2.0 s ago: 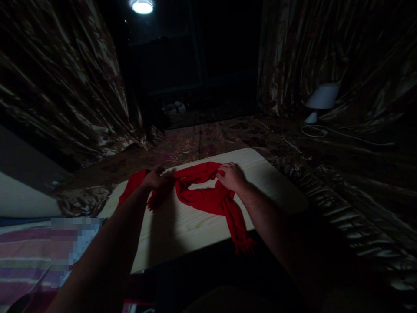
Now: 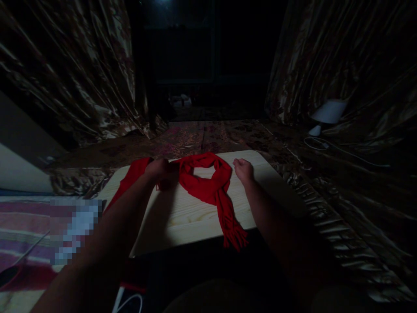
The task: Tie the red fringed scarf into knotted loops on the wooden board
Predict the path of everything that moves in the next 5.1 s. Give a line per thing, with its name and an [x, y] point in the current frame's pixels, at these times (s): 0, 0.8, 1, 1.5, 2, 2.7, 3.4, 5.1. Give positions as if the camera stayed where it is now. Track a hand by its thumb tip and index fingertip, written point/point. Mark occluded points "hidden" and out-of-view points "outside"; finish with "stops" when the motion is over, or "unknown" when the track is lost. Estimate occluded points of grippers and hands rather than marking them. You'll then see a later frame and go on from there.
left hand: [170, 170]/[168, 168] [179, 177]/[176, 180] [180, 179]/[179, 180] [178, 179]/[179, 181] [178, 180]/[179, 181] [203, 196]/[203, 179] [202, 195]/[202, 179] [199, 193]/[204, 180]
right hand: [236, 159]/[233, 164] [234, 160]/[232, 165] [235, 161]/[233, 165] [231, 167]/[229, 167] [236, 169]/[233, 168] [232, 172]/[228, 168] [225, 181]/[216, 178] [213, 194]/[209, 183]

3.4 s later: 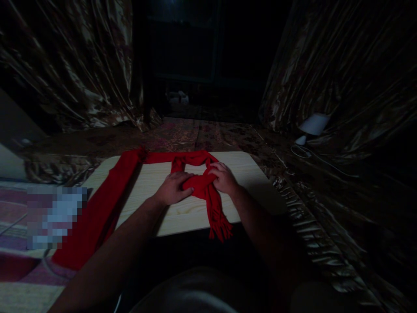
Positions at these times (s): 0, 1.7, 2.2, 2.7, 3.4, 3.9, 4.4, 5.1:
red fringed scarf: [201, 184] [203, 180] [203, 180] [204, 179] [204, 179] [202, 178] [200, 182] [197, 174]
left hand: [193, 189]/[194, 175] [190, 188]/[196, 176] [194, 192]/[201, 183] [190, 189]/[198, 186] [191, 188]/[198, 187] [196, 188]/[198, 186] [197, 190]/[199, 175] [176, 174]/[177, 174]
right hand: [216, 179]/[208, 175] [204, 190]/[200, 179] [209, 177]/[204, 175] unknown

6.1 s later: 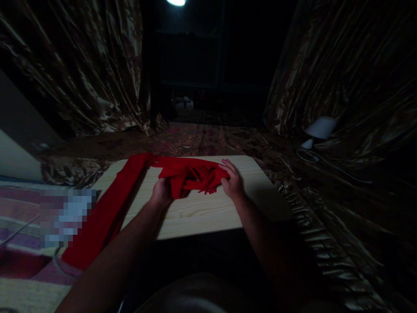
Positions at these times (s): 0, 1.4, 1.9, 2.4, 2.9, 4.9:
red fringed scarf: [194, 177] [196, 181] [205, 177] [201, 170] [192, 172] [184, 189]
right hand: [223, 177]/[217, 167] [202, 191]/[204, 181] [233, 169]/[229, 167] [244, 170]/[243, 165] unknown

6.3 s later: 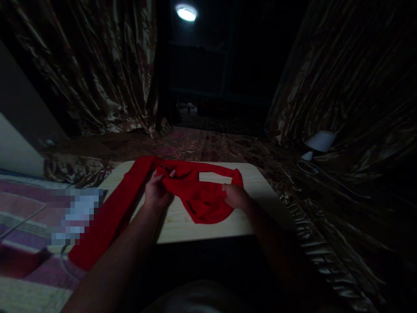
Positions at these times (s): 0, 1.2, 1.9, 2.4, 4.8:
red fringed scarf: [199, 193] [193, 184] [197, 176] [198, 181] [197, 181]
left hand: [166, 176]/[163, 167] [166, 175]/[155, 165] [154, 176]/[147, 168] [164, 177]/[141, 167] [135, 171]/[125, 172]

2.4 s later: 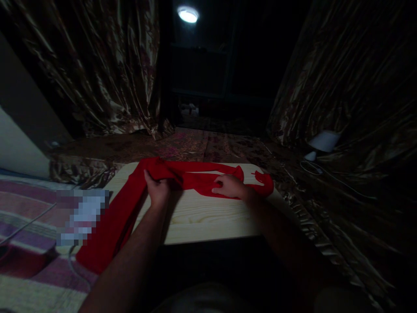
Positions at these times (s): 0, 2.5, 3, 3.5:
left hand: [168, 178]/[146, 169] [141, 173]/[131, 174] [142, 172]/[134, 174] [141, 177]/[132, 175]

